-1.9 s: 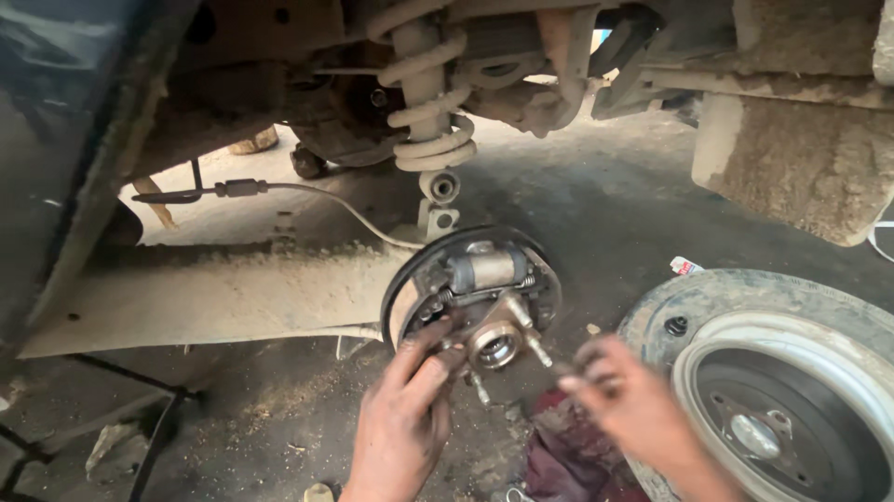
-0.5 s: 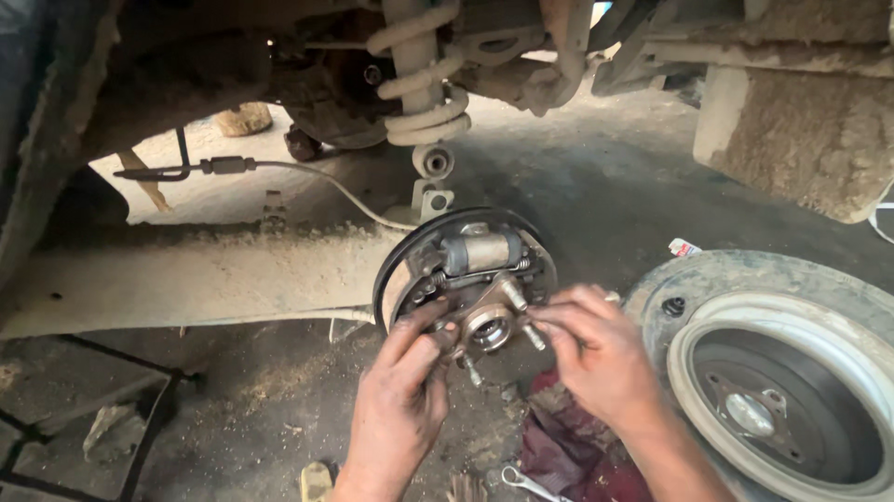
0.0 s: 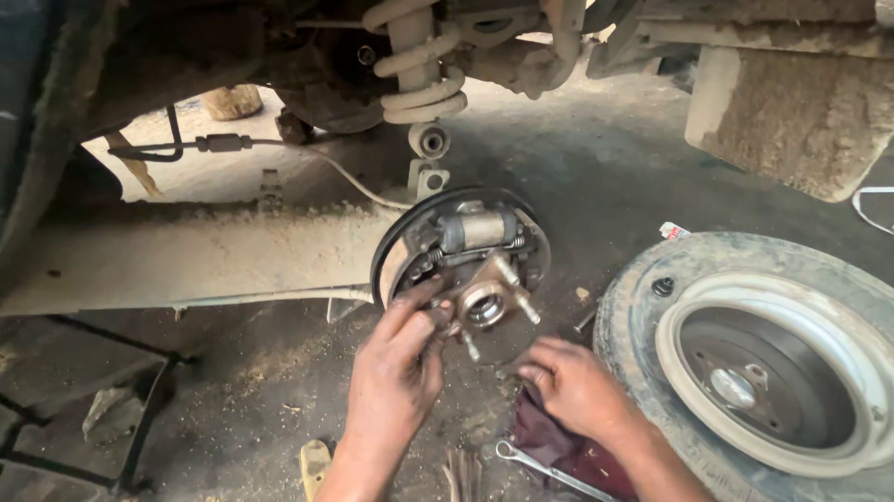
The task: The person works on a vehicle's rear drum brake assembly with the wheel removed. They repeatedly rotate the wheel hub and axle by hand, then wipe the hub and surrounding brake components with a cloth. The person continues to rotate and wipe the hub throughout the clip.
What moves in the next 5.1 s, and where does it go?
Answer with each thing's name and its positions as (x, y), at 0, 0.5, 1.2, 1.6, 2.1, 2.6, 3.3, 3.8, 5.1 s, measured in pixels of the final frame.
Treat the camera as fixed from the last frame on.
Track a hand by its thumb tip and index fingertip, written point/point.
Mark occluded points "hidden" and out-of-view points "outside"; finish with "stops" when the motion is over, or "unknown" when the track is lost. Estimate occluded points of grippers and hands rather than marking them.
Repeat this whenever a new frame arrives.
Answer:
steel wheel hub with studs: (483, 305) (494, 319) (507, 299) (511, 292) (500, 304) (488, 307) (483, 302) (481, 307) (492, 310)
grey wiping cloth: hidden (560, 485) (541, 282) (521, 281) (549, 397) (542, 288) (537, 295) (516, 344) hidden
left hand: (437, 334)/(447, 308) (487, 457)/(464, 456) (513, 328)/(534, 287) (505, 312)/(490, 291) (480, 436)/(469, 417) (448, 345)/(427, 302) (456, 344)/(444, 311) (450, 332)/(445, 301) (433, 361)/(449, 303)
right hand: (525, 367)/(524, 362) outside/(548, 492) (536, 375)/(530, 367) (553, 351)/(550, 339) (583, 339)/(568, 344) (533, 305)/(537, 290) (524, 285)/(534, 276) (504, 385)/(512, 363) (469, 423)/(471, 396)

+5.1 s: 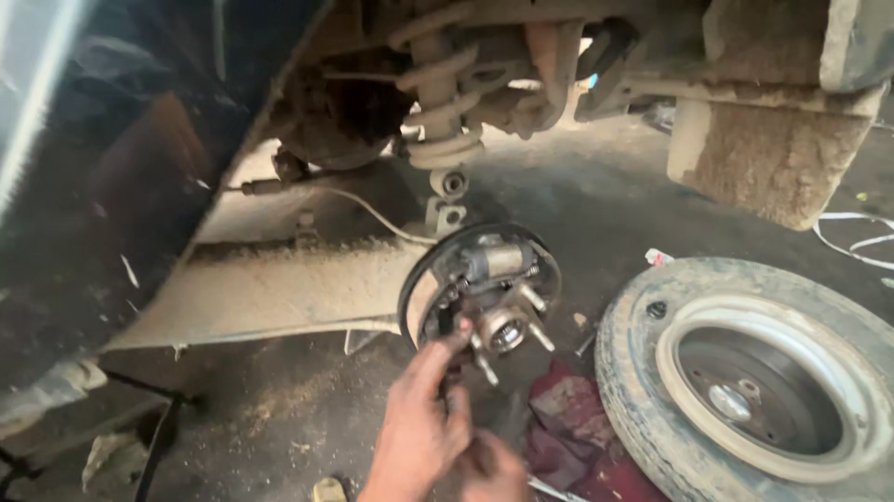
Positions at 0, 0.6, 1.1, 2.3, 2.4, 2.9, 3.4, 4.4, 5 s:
grey wiping cloth: hidden (478, 418) (522, 345) (522, 327) (523, 314) (586, 460) hidden hidden hidden
left hand: (451, 382)/(465, 326) (439, 385)/(457, 337) (444, 388)/(461, 347) (474, 385)/(470, 341) (464, 392)/(469, 351) (468, 385)/(469, 357) stops
right hand: (472, 443)/(473, 417) (491, 433)/(500, 394) (521, 360)/(540, 323) (519, 346)/(528, 325) (512, 354)/(524, 326) (589, 434)/(611, 391) (512, 337)/(516, 316) (504, 334)/(511, 326) (505, 332)/(514, 319)

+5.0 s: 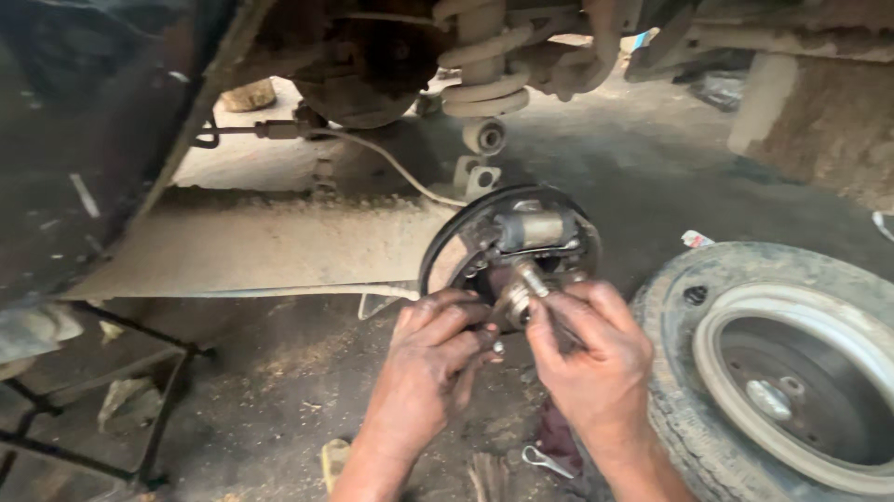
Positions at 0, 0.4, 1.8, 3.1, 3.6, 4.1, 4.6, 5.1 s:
steel wheel hub with studs: (520, 303) (517, 301) (527, 298) (526, 299) (540, 301) (532, 294) (546, 293) (535, 296)
thin metal scraper blade: (556, 323) (542, 335) (569, 315) (512, 269) (550, 271) (560, 265) (570, 260) (540, 263)
left hand: (493, 360)/(495, 334) (487, 361)/(493, 333) (490, 359)/(494, 331) (523, 327)/(505, 277) (521, 341)/(498, 277) (522, 328)/(513, 314) (518, 328)/(508, 309) (516, 333)/(509, 313)
right hand: (541, 307)/(552, 294) (524, 317)/(531, 304) (551, 300)/(561, 295) (537, 282)/(534, 275) (562, 277)/(565, 260) (540, 296)/(544, 274) (587, 281)/(599, 263) (550, 274)/(545, 266)

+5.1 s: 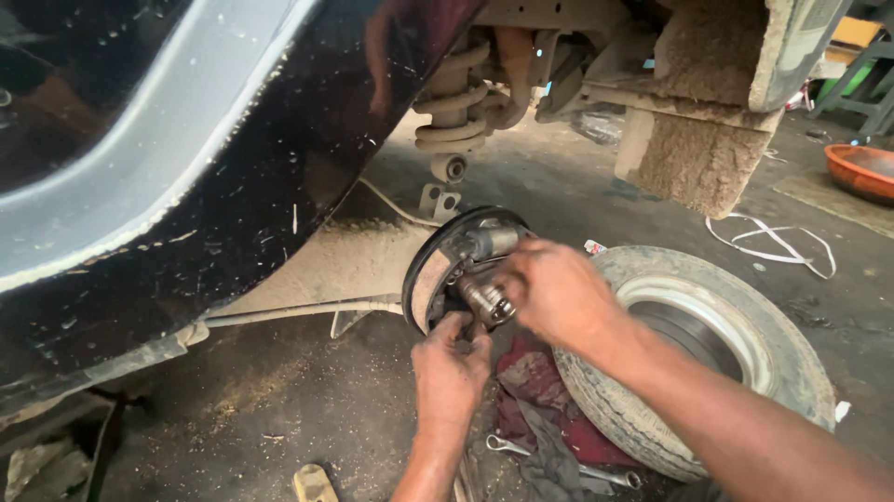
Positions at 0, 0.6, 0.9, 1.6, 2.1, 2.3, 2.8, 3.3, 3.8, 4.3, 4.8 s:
steel wheel hub with studs: (490, 303) (492, 305) (499, 303) (483, 302) (498, 299) (514, 293) (511, 289) (491, 301) (531, 285) stops
grey wiping cloth: (553, 459) (553, 459) (553, 459) (553, 459) (553, 459) (553, 459) (554, 457) (555, 455) (556, 453) (518, 465) (562, 313)
thin metal scraper blade: (500, 273) (518, 258) (527, 251) (550, 246) (564, 242) (553, 279) (517, 258) hidden hidden hidden hidden
left hand: (482, 332)/(474, 317) (486, 330)/(476, 316) (484, 332)/(476, 316) (481, 325)/(476, 312) (484, 330)/(464, 320) (513, 349)/(486, 299) (481, 359)/(475, 345) (486, 372)/(494, 348) (493, 433)/(478, 431) (470, 478)/(475, 469) (470, 394)/(458, 361)
right hand: (509, 281)/(503, 276) (519, 294)/(514, 291) (534, 265)/(529, 248) (499, 291)/(494, 283) (573, 252)/(564, 237) (548, 291)/(540, 284) (512, 288)/(495, 276) (511, 318)/(494, 298) (551, 407)/(548, 391) (543, 482)/(526, 456) (568, 327)/(578, 305)

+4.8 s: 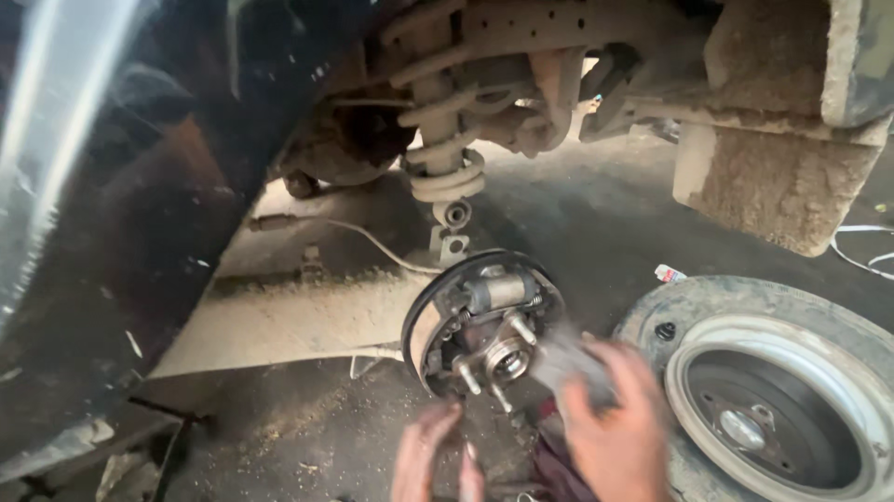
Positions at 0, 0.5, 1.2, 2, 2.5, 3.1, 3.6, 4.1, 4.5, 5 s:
steel wheel hub with studs: (507, 360) (492, 351) (486, 360) (487, 361) (484, 365) (497, 349) (504, 343) (513, 342) (516, 345) (520, 348)
grey wiping cloth: (568, 367) (542, 394) (498, 418) hidden hidden hidden hidden hidden hidden hidden
thin metal scraper blade: hidden hidden hidden (490, 474) (481, 484) (568, 324) (569, 287) (570, 301) (577, 311) (586, 312)
left hand: (468, 448)/(456, 410) (453, 400)/(433, 358) (450, 399)/(429, 350) (459, 388)/(453, 368) (462, 393)/(459, 379) (482, 383)/(470, 347) (469, 385)/(472, 356) (463, 382)/(477, 344) (467, 384)/(481, 343) (470, 383)/(483, 342)
right hand: (578, 382)/(590, 357) (546, 384)/(554, 366) (512, 450)/(494, 413) outside (515, 472)/(517, 456) (559, 333)/(550, 323) (530, 341)/(521, 323) (529, 334)/(524, 325) (533, 346)/(527, 339) (532, 333)/(528, 326)

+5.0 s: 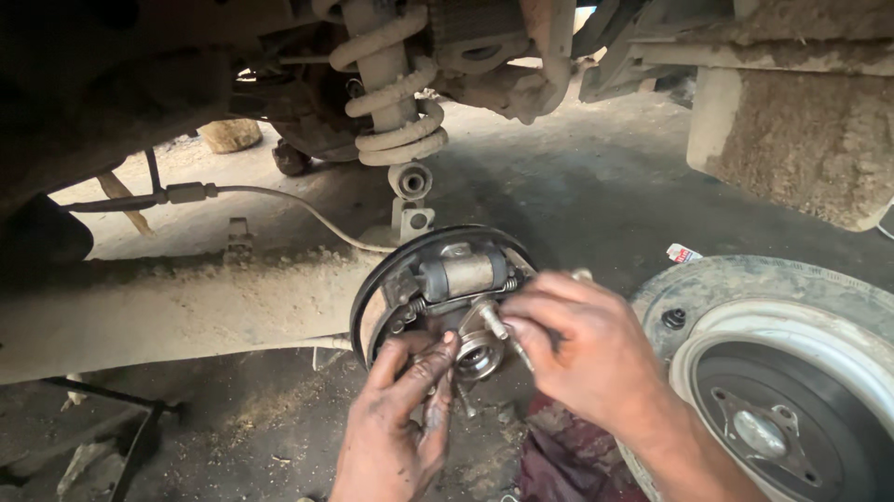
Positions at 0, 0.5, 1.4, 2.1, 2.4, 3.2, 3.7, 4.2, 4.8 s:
thin metal scraper blade: (513, 322) (512, 332) (511, 334) (500, 354) (483, 346) (495, 321) (491, 330) (507, 324) (474, 343)
left hand: (441, 385)/(457, 337) (443, 385)/(454, 338) (444, 385)/(453, 339) (441, 386)/(452, 337) (447, 383)/(451, 339) (445, 379)/(452, 336) (444, 383)/(451, 337) (429, 385)/(451, 338) (422, 386)/(446, 334)
right hand: (516, 328)/(511, 319) (517, 334)/(517, 323) (511, 324)/(509, 311) (524, 338)/(531, 336) (509, 332)/(515, 324) (512, 315)/(519, 313) (510, 319)/(515, 314) (514, 326)/(523, 323) (513, 328)/(518, 324)

